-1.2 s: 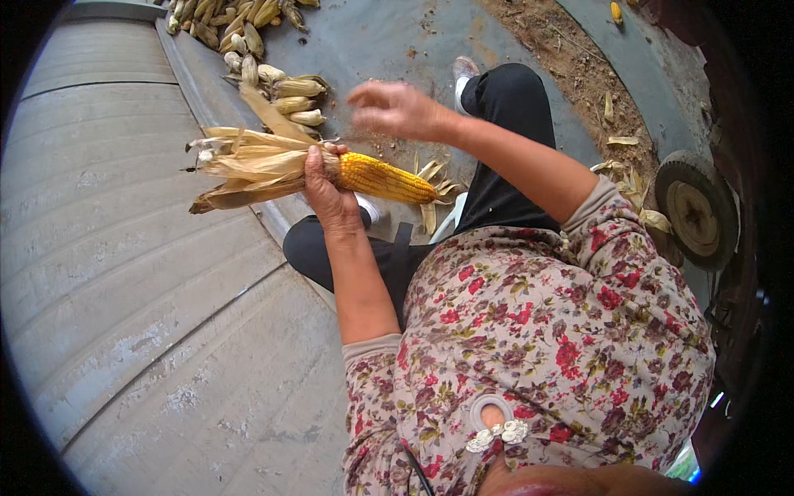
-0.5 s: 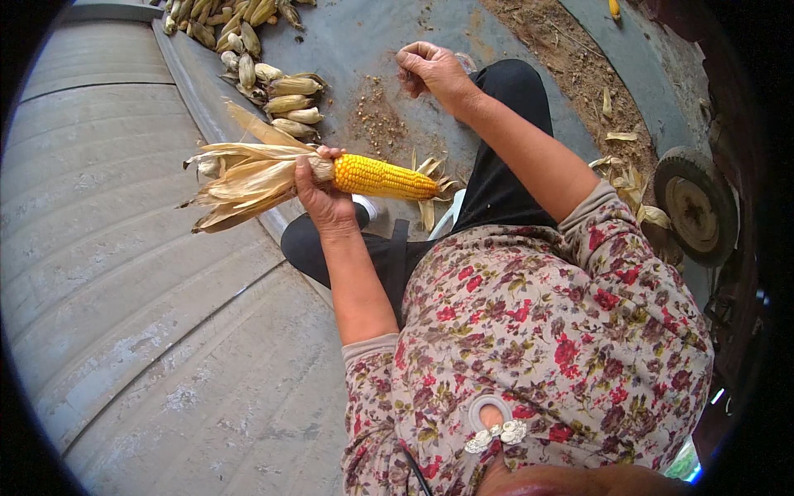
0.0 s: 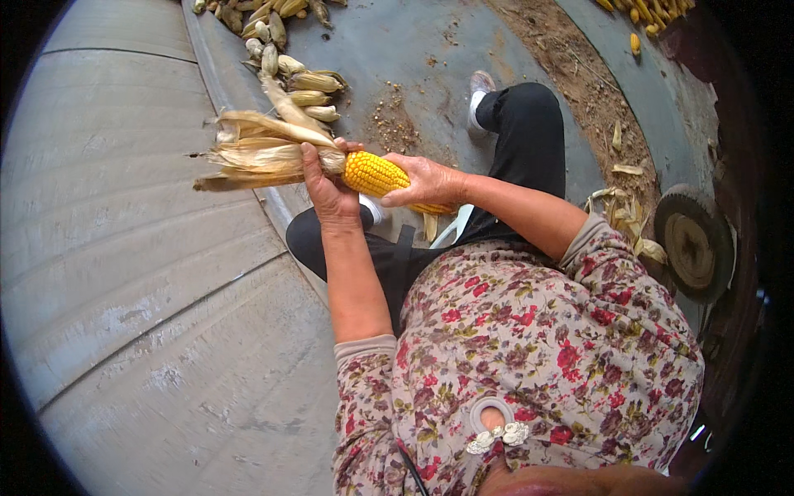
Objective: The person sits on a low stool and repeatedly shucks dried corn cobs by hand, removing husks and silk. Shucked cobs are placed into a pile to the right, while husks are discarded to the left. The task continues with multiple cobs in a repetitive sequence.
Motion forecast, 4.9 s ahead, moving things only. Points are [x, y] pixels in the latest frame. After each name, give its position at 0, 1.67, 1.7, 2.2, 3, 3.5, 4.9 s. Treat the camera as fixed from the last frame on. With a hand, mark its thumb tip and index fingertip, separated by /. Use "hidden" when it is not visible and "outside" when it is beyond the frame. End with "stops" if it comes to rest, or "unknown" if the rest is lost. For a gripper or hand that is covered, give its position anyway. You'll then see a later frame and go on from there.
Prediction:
plump golden corn cob: [387, 179] [392, 185] [393, 185] [401, 186] [433, 104] [446, 66] hidden
pale dried corn husk bundle: [267, 154] [257, 129] [258, 128] [269, 133] [317, 137] [395, 128] [333, 161]
left hand: [303, 147]/[329, 137] [281, 124]/[304, 128] [281, 123]/[304, 127] [291, 127]/[313, 132] [344, 136]/[357, 135] [420, 158]/[415, 158] [354, 174]/[358, 175]
right hand: [385, 203]/[376, 168] [390, 184]/[382, 181] [390, 185]/[381, 182] [403, 199]/[399, 186] [446, 85]/[418, 103] [441, 65]/[436, 69] [554, 1]/[541, 0]

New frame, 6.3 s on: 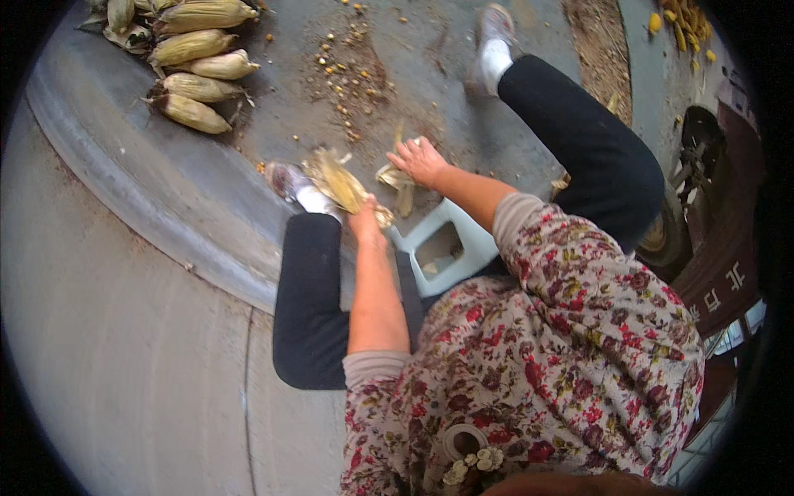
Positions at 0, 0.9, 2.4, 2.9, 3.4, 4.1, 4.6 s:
pale dried corn husk bundle: [342, 186] [319, 96] hidden hidden hidden hidden hidden
loose dried husk leaves: [399, 181] [333, 96] hidden hidden hidden hidden hidden
long yellow ear of corn: [205, 15] [205, 15] [205, 15] [226, 39] [387, 142] [518, 329] [524, 302]
left hand: [372, 196]/[361, 194] [361, 117]/[365, 107] [409, 199]/[379, 149] [360, 180]/[328, 138] [340, 456]/[247, 459] [376, 165]/[359, 137] [391, 164]/[380, 146]
right hand: [406, 164]/[391, 154] [362, 115]/[353, 90] [279, 31]/[281, 7] [295, 56]/[313, 48] [401, 125]/[404, 138] [420, 188]/[409, 157] [345, 133]/[339, 122]

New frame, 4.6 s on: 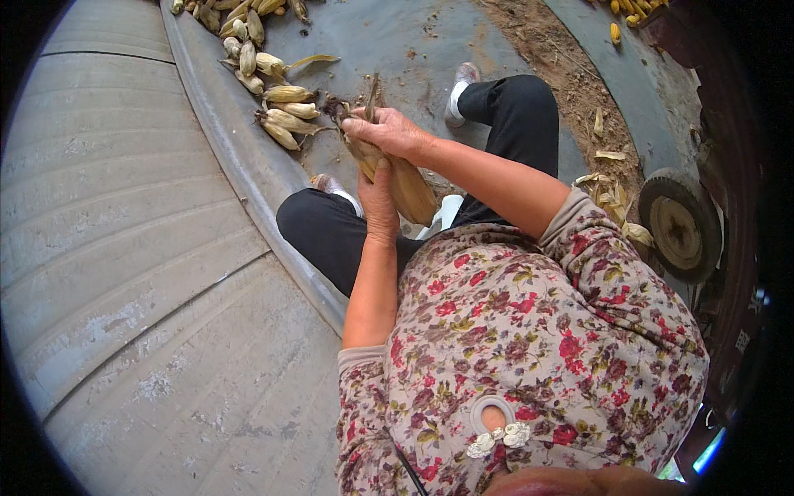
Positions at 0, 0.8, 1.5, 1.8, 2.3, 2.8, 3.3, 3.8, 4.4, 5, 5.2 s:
long yellow ear of corn: [395, 174] [386, 175] [347, 164] [319, 166] [308, 162] [305, 148] [347, 163] [370, 163] [369, 153] [369, 157] [365, 159]
brownish dried corn husk bundle: hidden hidden [418, 202] [408, 197] [400, 189] [403, 162] [432, 195] [442, 200] [428, 200] stops
left hand: [380, 159]/[379, 150] [363, 161]/[370, 141] [303, 145]/[328, 126] [273, 153]/[295, 129] [267, 148]/[285, 120] [284, 127]/[305, 110] [321, 142]/[346, 126] [347, 140]/[363, 129] [335, 136]/[352, 128] [334, 132]/[349, 124] [334, 134]/[345, 126]
right hand: [347, 125]/[348, 123] [389, 107]/[370, 114] [417, 145]/[403, 160] [447, 173]/[433, 186] [435, 168]/[423, 174] [394, 108]/[388, 70] [357, 136]/[351, 112] [366, 144]/[365, 118] [342, 131]/[352, 104] [342, 135]/[345, 113] [338, 139]/[345, 109]

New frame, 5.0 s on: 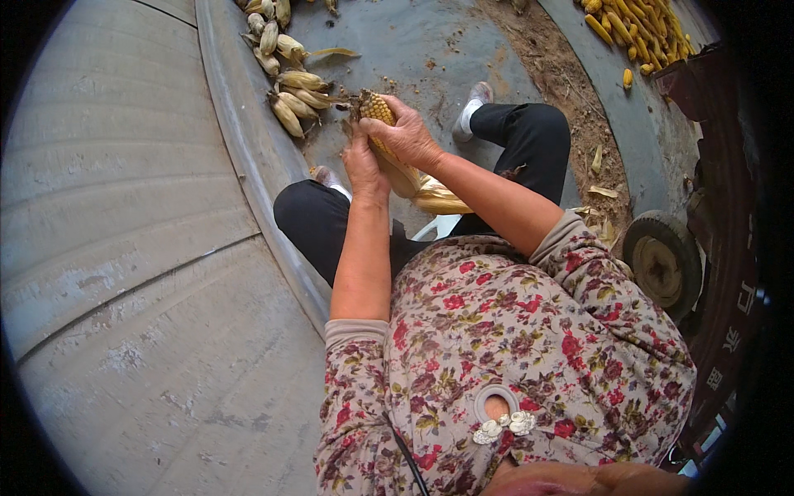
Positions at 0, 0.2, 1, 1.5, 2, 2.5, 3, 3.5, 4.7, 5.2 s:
long yellow ear of corn: [388, 144] [384, 145] [393, 131] [412, 149] [415, 168] [425, 143] [415, 157] [421, 161] [434, 158] [429, 170]
brownish dried corn husk bundle: [439, 196] [437, 197] [346, 120] [386, 107] [316, 119] [337, 95] [319, 81] [330, 65] [314, 71] [313, 89]
left hand: [353, 122]/[368, 118] [353, 125]/[364, 119] [323, 113]/[334, 104] [362, 98]/[375, 101] [277, 100]/[289, 93] [392, 111]/[404, 118] [352, 96]/[360, 96] [358, 85]/[370, 76] [370, 88]/[381, 81] [360, 99]/[386, 96]
right hand: [363, 123]/[367, 104] [357, 127]/[368, 101] [397, 145]/[396, 113] [409, 169]/[409, 134] [447, 205]/[443, 158] [445, 179]/[449, 135] [444, 201]/[444, 152] [391, 99]/[384, 92] [393, 118]/[373, 87] [417, 73]/[405, 74]

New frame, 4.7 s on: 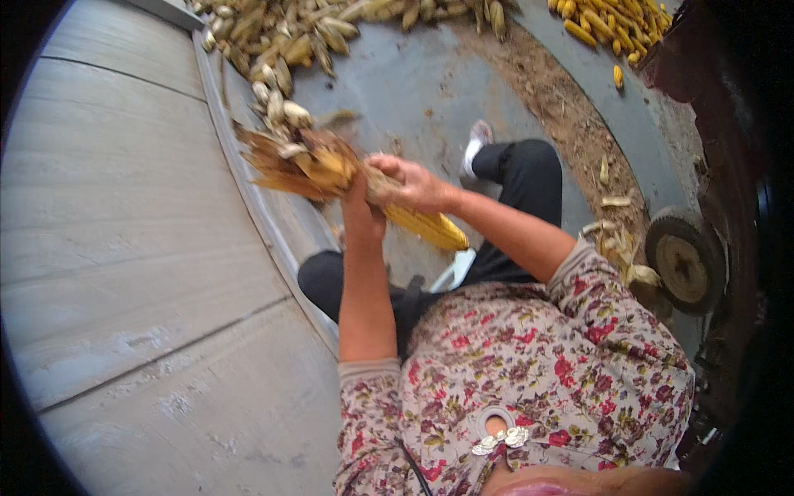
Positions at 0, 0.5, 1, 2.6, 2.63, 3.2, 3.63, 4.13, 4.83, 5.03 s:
long yellow ear of corn: [422, 221] [423, 231] [421, 233] [408, 230] [408, 231] [416, 229] [417, 231] [396, 228] [451, 187] outside
brownish dried corn husk bundle: [308, 164] [312, 177] [307, 182] [271, 176] [271, 177] [276, 175] [275, 176] [252, 164] [288, 174] [309, 194]
left hand: [357, 170]/[367, 160] [352, 180]/[375, 171] [349, 183]/[369, 172] [311, 169]/[328, 175] [308, 170]/[325, 175] [311, 170]/[325, 183] [305, 172]/[315, 185] [276, 165]/[294, 179] [309, 185]/[320, 190] [340, 202]/[349, 205]
right hand: [377, 195]/[360, 169] [394, 148]/[386, 149] [383, 159]/[377, 162] [413, 241]/[405, 240] [411, 241]/[403, 241] [425, 240]/[414, 238] [442, 219]/[405, 253] [405, 233]/[385, 239] [446, 170]/[438, 184] [551, 12]/[549, 16]

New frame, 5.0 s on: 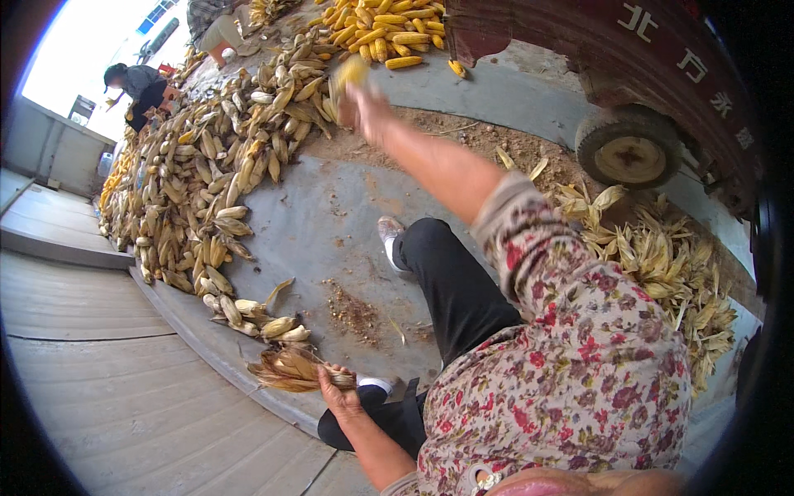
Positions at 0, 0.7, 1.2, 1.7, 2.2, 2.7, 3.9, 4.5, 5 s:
brownish dried corn husk bundle: [293, 370] [284, 323] [572, 137] hidden hidden hidden hidden hidden hidden
ear of corn in tan husk: [279, 326] [279, 326] [279, 326] [279, 326] [279, 326] [275, 327] [344, 346] [352, 320] [351, 339]
left hand: [318, 362]/[327, 358] [340, 332]/[331, 322] [333, 355]/[334, 350] [323, 346]/[324, 341] [287, 357]/[282, 348] [269, 370]/[266, 359] [338, 341]/[340, 337] [371, 321]/[351, 327] [321, 337]/[326, 327]
right hand: [356, 95]/[360, 95] [315, 343]/[309, 325] [567, 151]/[578, 140] [537, 136]/[543, 137] [294, 311]/[295, 300] [287, 332]/[289, 318] [301, 324]/[305, 338] [329, 299]/[328, 314] [334, 289]/[325, 303]

